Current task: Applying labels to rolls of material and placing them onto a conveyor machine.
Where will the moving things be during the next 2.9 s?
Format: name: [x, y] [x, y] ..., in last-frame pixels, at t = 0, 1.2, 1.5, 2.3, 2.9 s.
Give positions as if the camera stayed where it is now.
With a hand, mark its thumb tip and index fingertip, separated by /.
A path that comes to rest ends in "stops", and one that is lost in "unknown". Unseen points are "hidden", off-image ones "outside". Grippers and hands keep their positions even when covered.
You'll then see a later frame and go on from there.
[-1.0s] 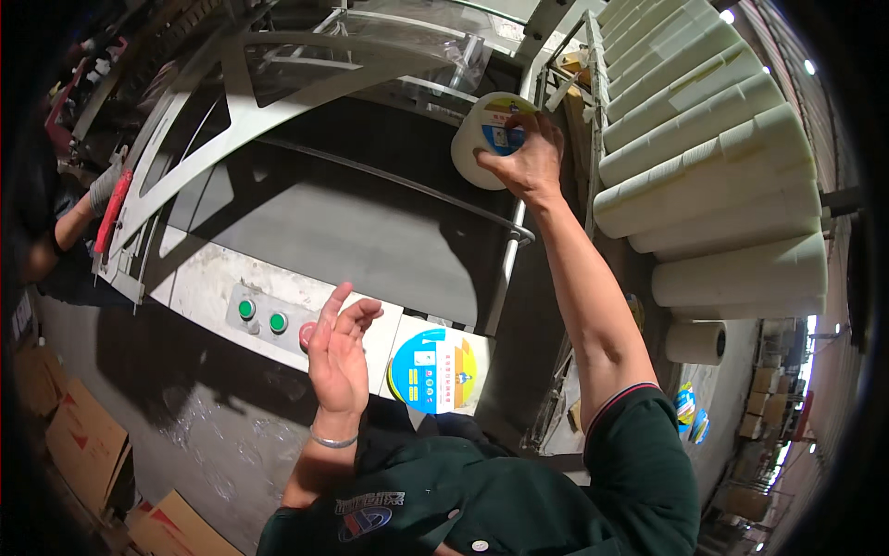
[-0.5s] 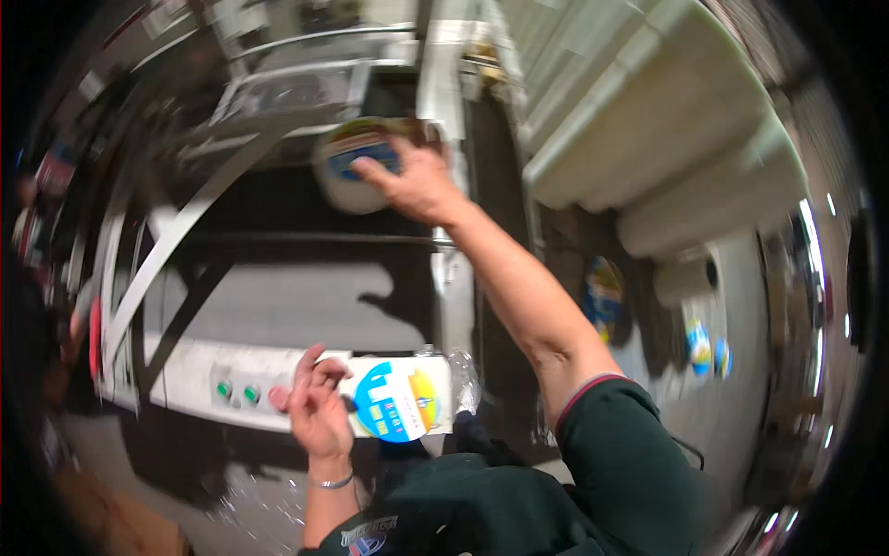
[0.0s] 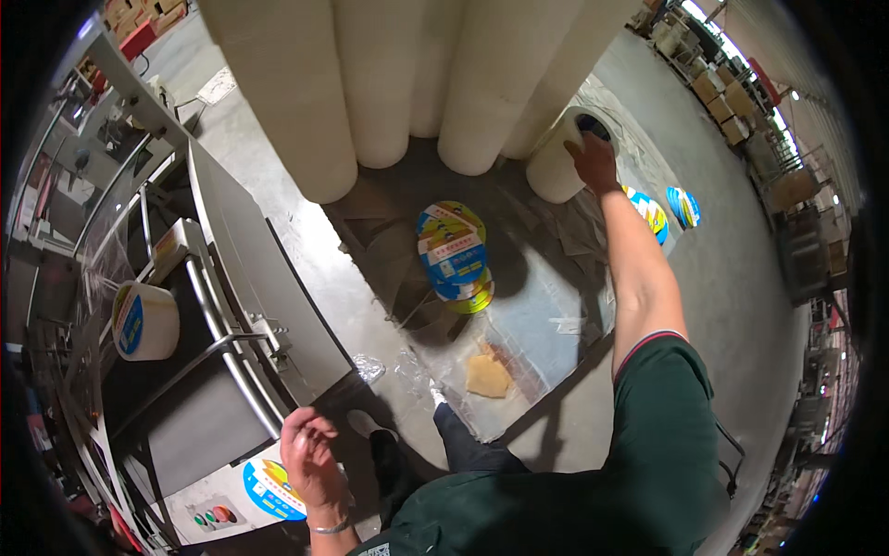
white roll with blue core: [568, 156] [330, 424] [288, 431] [164, 491] [89, 385]
round blue and yellow label: [451, 247] [439, 250] [308, 382] [183, 462] [110, 329]
left hand: [288, 439]/[300, 413] [270, 447]/[286, 423] [244, 452]/[261, 426] [168, 492]/[175, 463] [162, 518]/[162, 498]
right hand: [557, 137]/[576, 129] [457, 286]/[453, 281] [334, 425]/[305, 419] [196, 524]/[172, 497] [107, 388]/[104, 345]

